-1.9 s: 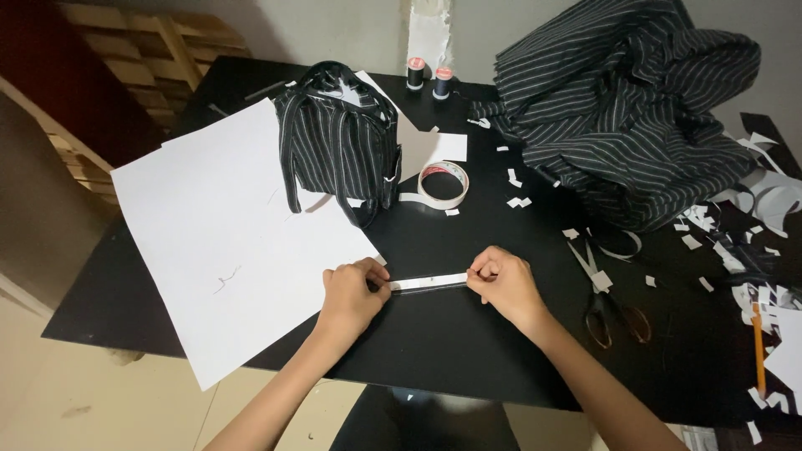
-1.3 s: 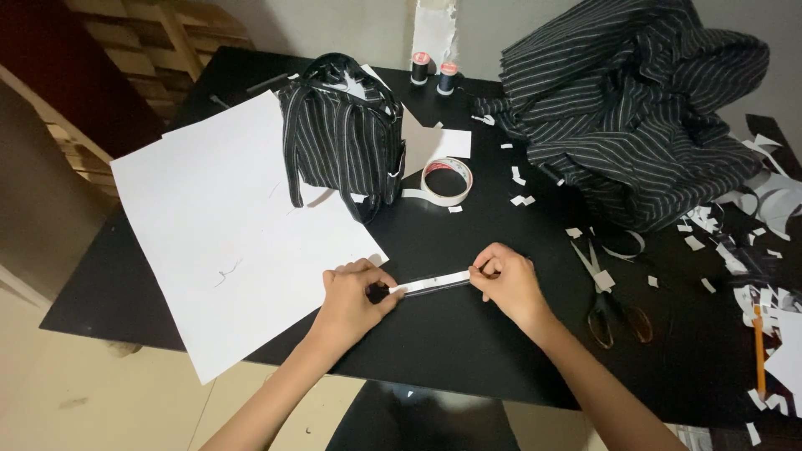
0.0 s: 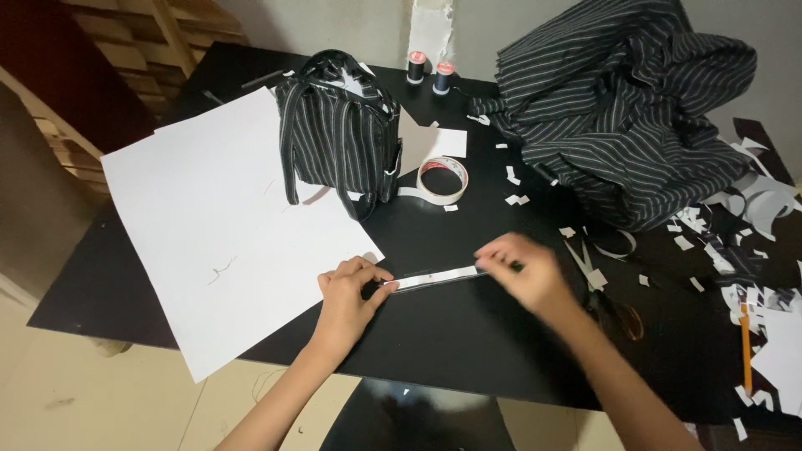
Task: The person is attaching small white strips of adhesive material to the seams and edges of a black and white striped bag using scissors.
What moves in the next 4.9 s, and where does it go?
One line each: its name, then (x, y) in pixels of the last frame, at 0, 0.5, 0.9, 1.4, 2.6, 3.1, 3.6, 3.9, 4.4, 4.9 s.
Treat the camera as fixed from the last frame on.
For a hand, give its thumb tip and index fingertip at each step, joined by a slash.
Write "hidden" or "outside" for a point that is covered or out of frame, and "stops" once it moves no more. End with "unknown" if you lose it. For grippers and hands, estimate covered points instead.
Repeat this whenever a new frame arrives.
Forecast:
black striped fabric strip with white tape: (432, 278) (427, 279) (429, 277) (426, 278) (413, 286) (409, 287) (428, 279) (425, 279) (424, 279) (434, 275)
left hand: (396, 287)/(390, 283) (397, 287)/(391, 279) (399, 284)/(392, 279) (396, 285)/(392, 283) (395, 286)/(394, 289) (398, 292)/(393, 292) (395, 289)/(390, 291) (395, 287)/(390, 291) (414, 276)/(414, 266) (417, 279)/(413, 280)
right hand: (477, 262)/(480, 253) (415, 277)/(412, 265) (414, 278)/(415, 275) (413, 279)/(412, 277) (413, 281)/(412, 284) (426, 286)/(420, 286) (452, 262)/(444, 255) (433, 277)/(428, 277) (431, 276)/(428, 279) (447, 268)/(445, 263)

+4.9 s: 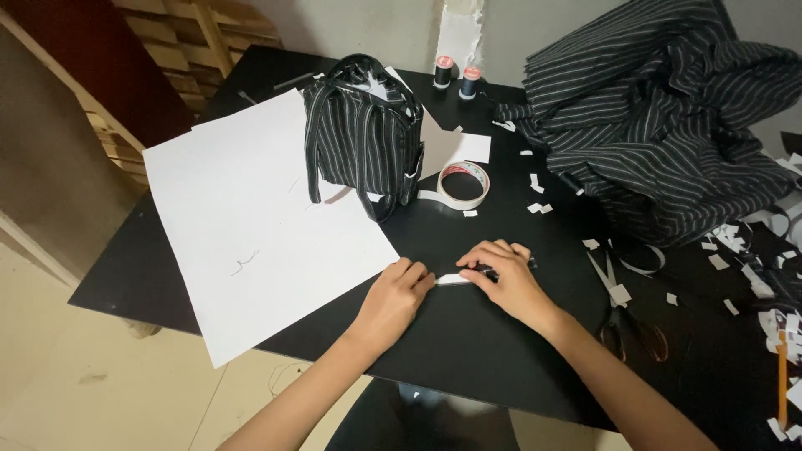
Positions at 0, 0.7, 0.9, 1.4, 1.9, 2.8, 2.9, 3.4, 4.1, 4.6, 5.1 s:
black striped fabric strip with white tape: (449, 279) (457, 276) (457, 276) (465, 277) (467, 278) (471, 279) (471, 278) (446, 277) (430, 275) (449, 271) (453, 279)
left hand: (431, 282)/(428, 283) (443, 278)/(444, 279) (442, 278)/(442, 282) (450, 280)/(444, 284) (458, 273)/(452, 277) (460, 272)/(449, 281) (450, 275)/(456, 278) (376, 260)/(386, 255) (405, 271)/(405, 268) (421, 266)/(422, 264) (450, 282)/(449, 282)
right hand: (462, 274)/(460, 268) (463, 276)/(464, 277) (464, 272)/(463, 274) (478, 275)/(475, 274) (479, 276)/(477, 278) (493, 283)/(489, 282) (497, 287)/(492, 285) (504, 278)/(500, 282) (431, 273)/(434, 270) (459, 273)/(452, 268) (459, 282)/(448, 273)

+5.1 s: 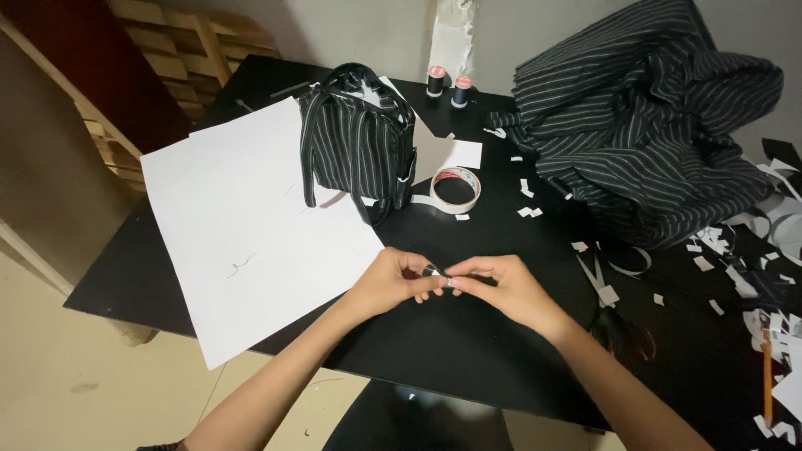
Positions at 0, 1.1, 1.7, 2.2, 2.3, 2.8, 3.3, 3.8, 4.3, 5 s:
black striped fabric strip with white tape: (449, 281) (451, 283) (463, 278) (472, 282) (472, 282) (468, 281) (475, 280) (484, 272) (487, 282) (456, 294)
left hand: (445, 284)/(445, 284) (442, 281)/(444, 286) (451, 271)/(453, 259) (462, 277)/(467, 272) (463, 278)/(468, 271) (459, 282)/(463, 270) (470, 277)/(480, 275) (483, 291)/(486, 266) (478, 295)/(477, 295) (451, 297)/(451, 292)
right hand: (454, 284)/(444, 275) (453, 289)/(452, 282) (467, 279)/(464, 258) (467, 288)/(471, 280) (469, 287)/(471, 277) (473, 294)/(470, 274) (478, 278)/(473, 283) (494, 271)/(489, 261) (496, 277)/(505, 300) (456, 301)/(458, 299)

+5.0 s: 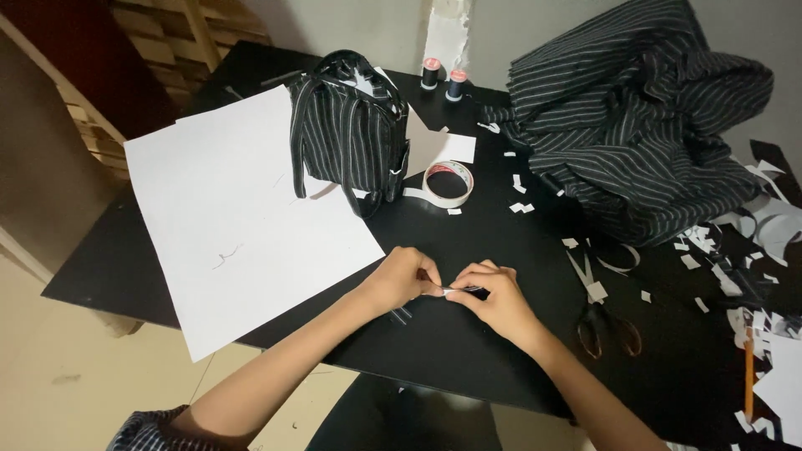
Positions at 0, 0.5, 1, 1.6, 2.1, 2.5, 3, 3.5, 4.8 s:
black striped fabric strip with white tape: (447, 291) (451, 286) (451, 279) (445, 271) (440, 276) (440, 279) (440, 278) (436, 278) (443, 280)
left hand: (443, 293)/(443, 288) (443, 287)/(441, 286) (447, 273)/(438, 275) (438, 267)/(440, 259) (436, 278)/(432, 276) (437, 282)/(433, 286) (433, 284)/(432, 286) (428, 278)/(427, 279) (434, 283)/(427, 288)
right hand: (447, 297)/(450, 296) (463, 294)/(462, 291) (564, 304)/(566, 293) (465, 290)/(466, 289) (446, 277)/(445, 272) (447, 275)/(449, 269) (447, 278)/(446, 272) (446, 277)/(439, 271) (467, 275)/(458, 261)

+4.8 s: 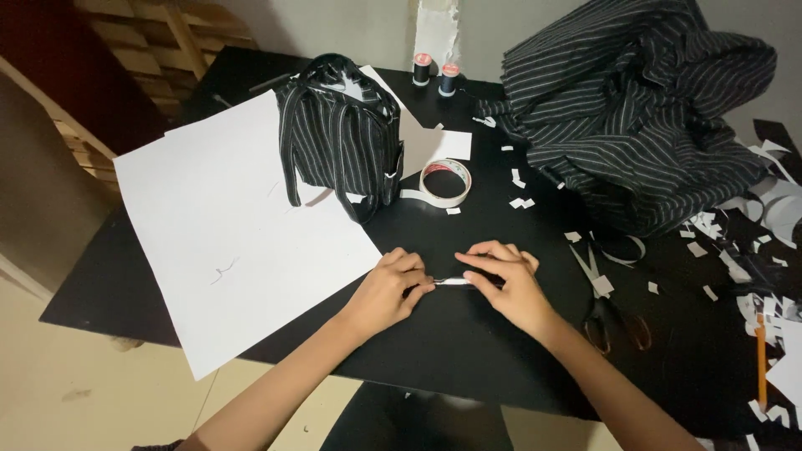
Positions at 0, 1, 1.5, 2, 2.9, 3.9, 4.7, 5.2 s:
scissors with dark orange handles: (600, 296) (600, 296) (607, 305) (618, 309) (632, 338) (624, 346) (652, 314) (645, 315)
small white adhesive tape piece: (603, 284) (603, 284) (603, 284) (665, 271) (668, 264) (653, 275) (631, 293) (532, 311)
narrow white adhesive tape snippet: hidden hidden hidden hidden hidden (666, 279) (644, 294) (584, 322)
left hand: (433, 287)/(426, 292) (444, 289)/(444, 280) (590, 261)/(622, 261) (666, 276)/(656, 272) (655, 268)/(656, 265) (641, 274)/(639, 283) (621, 288)/(630, 293) (520, 314)/(520, 316)
right hand: (466, 277)/(456, 262) (575, 242)/(566, 238) (604, 331)/(629, 317) (618, 337)/(643, 325) (612, 354)/(632, 384) (619, 361)/(620, 384) (675, 331)/(675, 319) (596, 332)/(593, 333)

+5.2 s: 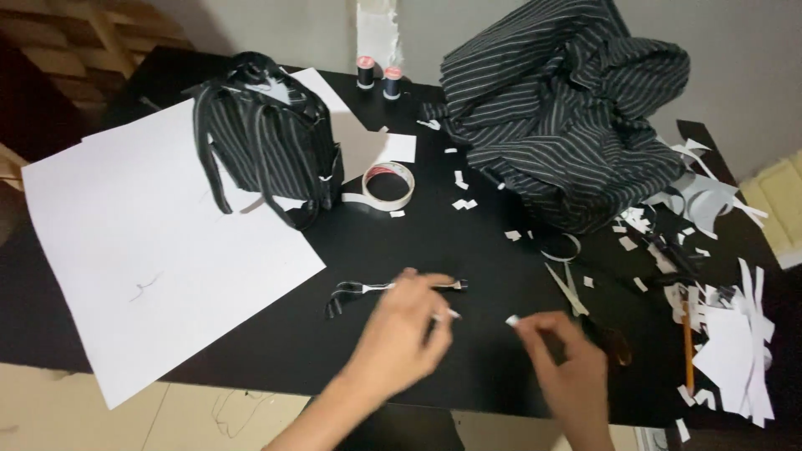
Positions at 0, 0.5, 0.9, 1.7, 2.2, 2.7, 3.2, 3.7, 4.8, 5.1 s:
black striped fabric strip with white tape: (381, 287) (379, 287) (382, 285) (395, 285) (382, 285) (388, 285) (403, 247) (405, 251) (399, 257) (400, 257)
small white adhesive tape piece: (452, 313) (378, 274) (378, 274) (373, 273) (370, 272) (384, 253) (371, 223) (374, 228) (392, 216) (398, 215)
narrow white adhesive tape snippet: (513, 321) (392, 287) (393, 284) (391, 283) (389, 283) (391, 283) (403, 243) hidden (398, 255) (397, 255)
left hand: (444, 317)/(443, 319) (373, 293)/(375, 275) (370, 292)/(372, 280) (380, 296)/(382, 288) (370, 295)/(366, 279) (380, 294)/(380, 260) (395, 251)/(376, 228) (397, 260)/(376, 233) (383, 260)/(389, 221) (386, 257)/(394, 223)
right hand: (523, 330)/(521, 331) (395, 284)/(390, 274) (401, 282)/(407, 238) (404, 283)/(420, 245) (410, 270)/(406, 256) (404, 286)/(402, 278) (403, 254)/(405, 253) (403, 253)/(400, 256) (436, 233)/(433, 231) (403, 255)/(402, 254)

